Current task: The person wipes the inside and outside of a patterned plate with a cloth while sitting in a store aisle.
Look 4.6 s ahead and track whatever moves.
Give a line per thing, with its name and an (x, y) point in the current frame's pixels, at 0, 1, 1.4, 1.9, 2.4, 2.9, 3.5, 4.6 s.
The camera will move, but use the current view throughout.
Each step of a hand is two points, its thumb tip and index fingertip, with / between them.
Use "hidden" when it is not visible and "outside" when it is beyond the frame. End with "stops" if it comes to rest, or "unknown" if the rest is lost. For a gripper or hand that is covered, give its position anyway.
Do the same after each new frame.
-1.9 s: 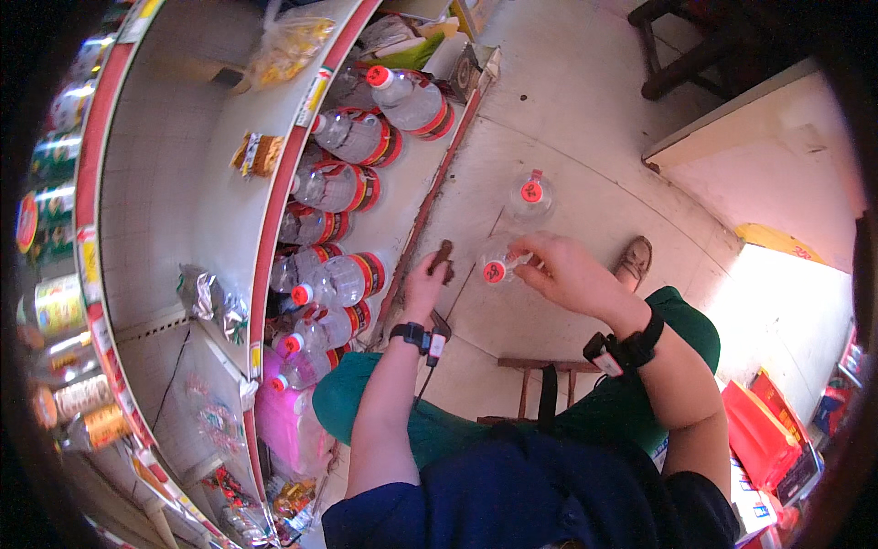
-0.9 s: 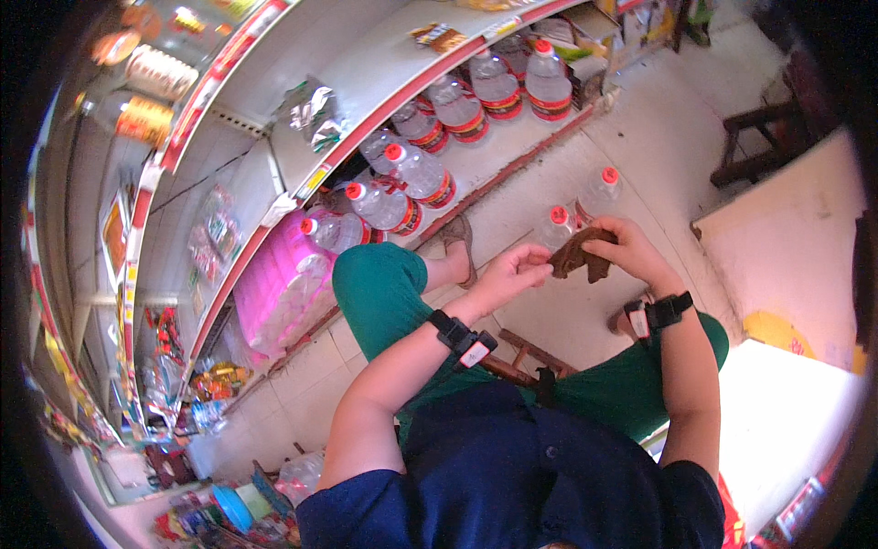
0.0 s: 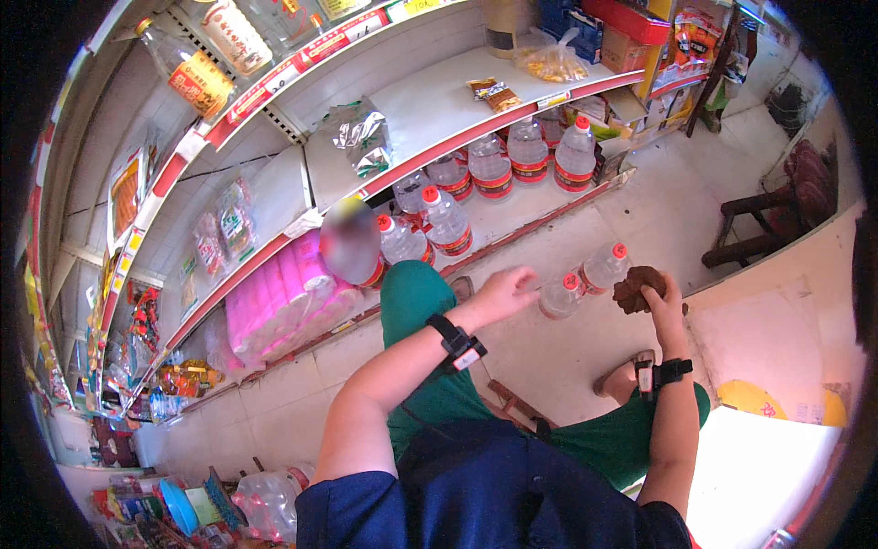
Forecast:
brown cloth: (637, 288) (622, 256) (632, 244) (646, 245) (645, 244) (624, 242) (608, 241) (620, 235)
large clear bottle with red cap: (446, 224) (462, 220) (513, 205) (565, 238) (568, 237) stops
clear bottle with red cap: (405, 243) (405, 243) (405, 243) (405, 243) (405, 243) (405, 241) (444, 236) (522, 288)
left hand: (537, 298)/(536, 279) (473, 205)/(461, 191) (518, 198)/(513, 181) (574, 234)/(568, 217) (574, 228)/(572, 214) (402, 214)/(386, 200) (447, 230)/(435, 213) (524, 275)/(524, 261)
right hand: (645, 288)/(646, 277) (629, 255)/(628, 246) (637, 245)/(635, 240) (650, 247)/(650, 240) (648, 245)/(646, 239) (629, 243)/(627, 236) (612, 238)/(612, 231) (624, 235)/(624, 226)

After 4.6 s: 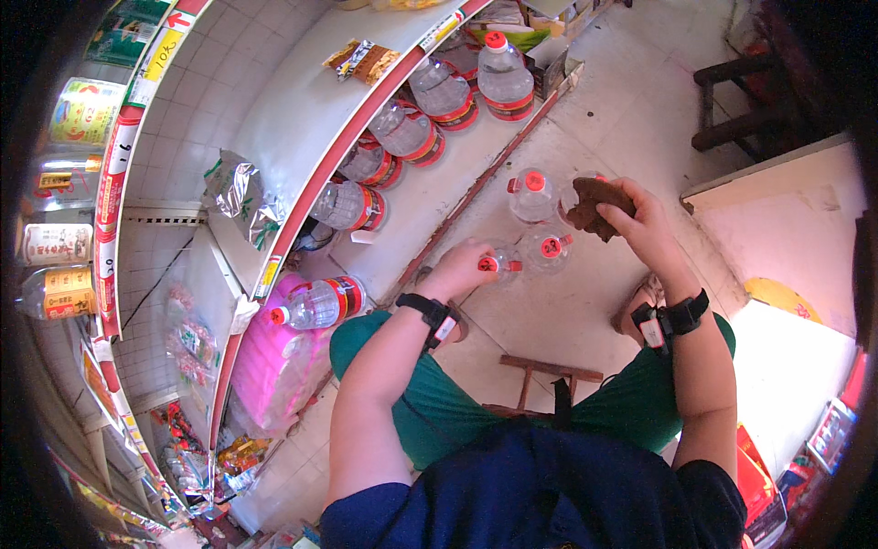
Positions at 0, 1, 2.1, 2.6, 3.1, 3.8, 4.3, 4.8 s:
brown cloth: (598, 206) (552, 195) (548, 207) (553, 235) (546, 230) (567, 283) (601, 307) (598, 319)
red 60 price tag: (364, 237) (375, 231) (481, 185) (492, 193) (485, 188) (516, 263) (564, 291) (557, 307)
left hand: (493, 273)/(489, 253) (381, 243)/(376, 242) (441, 187)/(426, 171) (444, 197)/(446, 193) (459, 183)/(466, 179) (481, 237)/(484, 228) (536, 254)/(526, 240) (527, 268)/(524, 244)
right hand: (603, 207)/(600, 188) (553, 199)/(553, 187) (545, 194)/(537, 184) (537, 182)/(524, 188) (524, 189)/(521, 193) (554, 239)/(549, 241) (586, 262)/(578, 253) (580, 279)/(573, 268)

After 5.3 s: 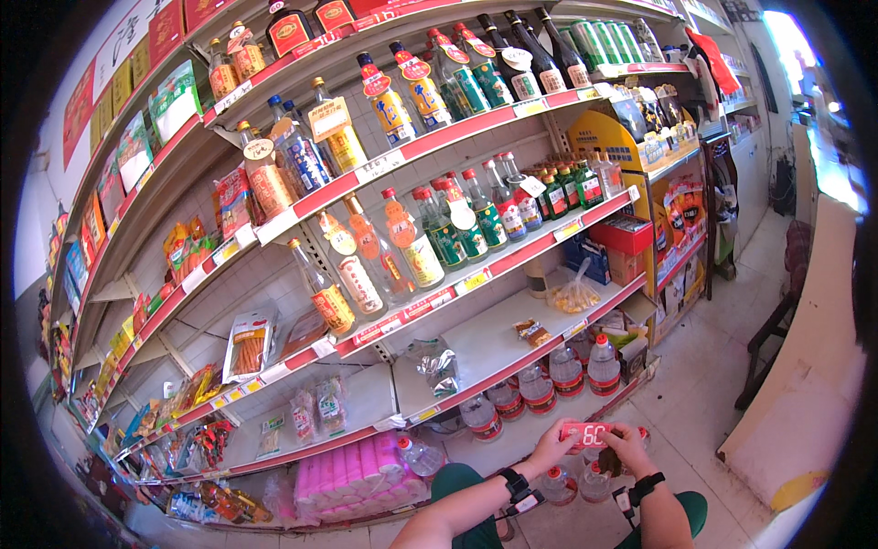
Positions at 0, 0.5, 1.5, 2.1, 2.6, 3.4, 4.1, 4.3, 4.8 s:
brown cloth: (609, 461) (612, 460) (603, 467) (607, 464) (605, 460) (610, 463) (627, 422) (633, 419) (623, 442)
red 60 price tag: (584, 434) (586, 433) (590, 436) (591, 436) (593, 431) (542, 455) (498, 446) (499, 450) (509, 458)
left hand: (578, 431)/(580, 423) (579, 431)/(578, 419) (594, 441)/(596, 430) (591, 438)/(593, 432) (584, 434)/(587, 425) (546, 461)/(545, 455) (500, 453)/(497, 448) (495, 453)/(492, 447) (500, 459)/(496, 454)
right hand: (601, 433)/(600, 433) (602, 434)/(602, 431) (592, 446)/(588, 437) (594, 445)/(596, 434) (594, 444)/(596, 423) (600, 449)/(600, 440) (625, 410)/(621, 410) (626, 411)/(624, 412) (616, 433)/(612, 436)

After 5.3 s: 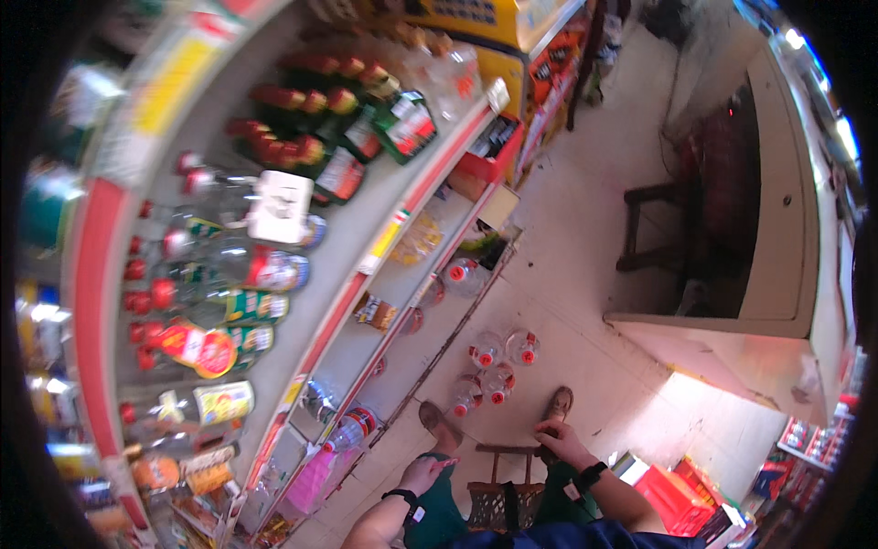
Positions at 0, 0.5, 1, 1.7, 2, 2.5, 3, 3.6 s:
brown cloth: (546, 447) outside hidden hidden hidden hidden hidden hidden
red 60 price tag: (443, 464) outside hidden hidden hidden hidden hidden hidden
left hand: (440, 467)/(432, 466) outside unknown
right hand: (534, 434)/(532, 429) outside unknown

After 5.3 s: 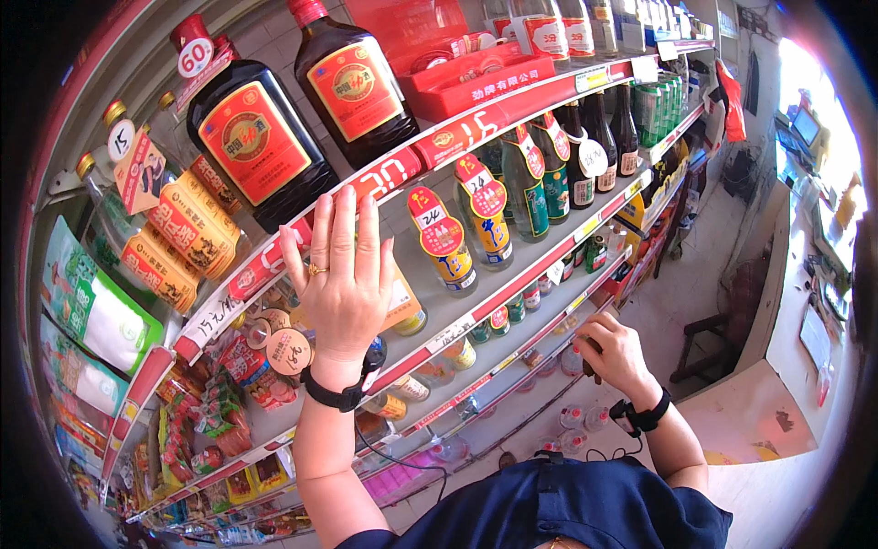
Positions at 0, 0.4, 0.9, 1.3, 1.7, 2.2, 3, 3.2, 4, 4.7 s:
brown cloth: (590, 360) (593, 362) (602, 367) (602, 360) (611, 381) (610, 393) (594, 400) (591, 399) (597, 406) (615, 389)
red 60 price tag: (268, 261) (270, 259) (270, 259) (270, 259) (270, 259) (270, 259) (271, 265) (287, 251) (309, 228) hidden
left hand: (381, 244)/(367, 200) (399, 231)/(385, 185) (425, 213)/(413, 165) (445, 201)/(434, 154) (426, 214)/(422, 168) (439, 207)/(447, 161) (317, 310)/(281, 278) (330, 300)/(295, 266) (367, 276)/(336, 236) (550, 303)/(555, 277)
right hand: (581, 342)/(582, 333) (585, 346)/(586, 336) (595, 349)/(598, 343) (598, 358)/(599, 351) (605, 370)/(607, 362) (603, 380)/(605, 372) (586, 388)/(589, 381) (584, 389)/(586, 381) (590, 393)/(593, 386) (619, 386)/(621, 381)

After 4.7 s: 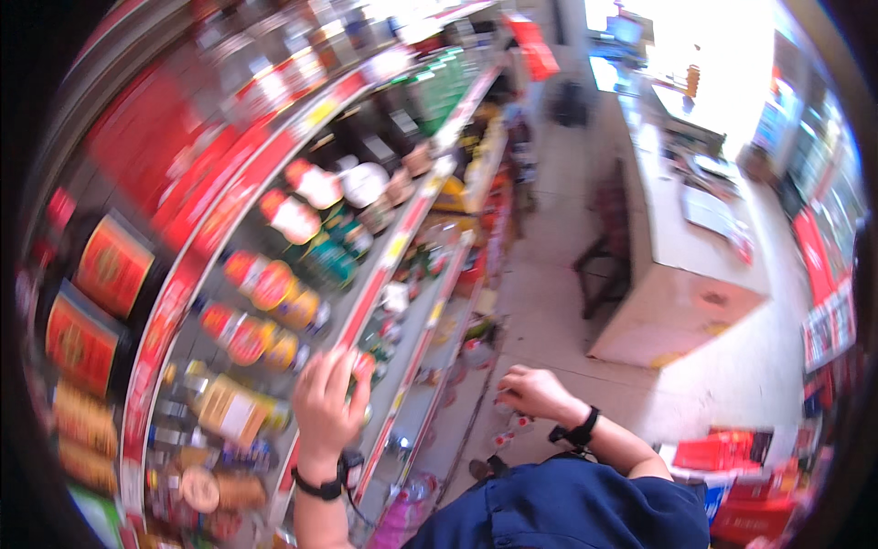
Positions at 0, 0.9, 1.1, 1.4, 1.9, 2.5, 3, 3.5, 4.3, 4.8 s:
brown cloth: (505, 399) (569, 389) (570, 401) (568, 418) (553, 409) (543, 450) (534, 445) (528, 433) hidden hidden
large clear bottle with red cap: hidden (421, 434) (421, 434) (421, 434) (421, 434) (421, 434) (421, 434) (420, 434) (427, 436) (468, 433)
left hand: (365, 377)/(355, 352) (496, 429)/(491, 425) (486, 452)/(481, 451) (476, 469)/(472, 468) (462, 473)/(460, 475) (467, 482)/(463, 482) (435, 444)/(421, 442) (418, 434)/(408, 433) (432, 435)/(421, 436) (465, 431)/(455, 429)
right hand: (507, 396)/(507, 389) (565, 394)/(565, 390) (568, 404)/(569, 400) (567, 418)/(568, 416) (549, 412)/(549, 408) (541, 446)/(539, 442) (532, 442)/(530, 439) (527, 434)/(527, 432) (532, 430)/(532, 428) (538, 426)/(538, 423)

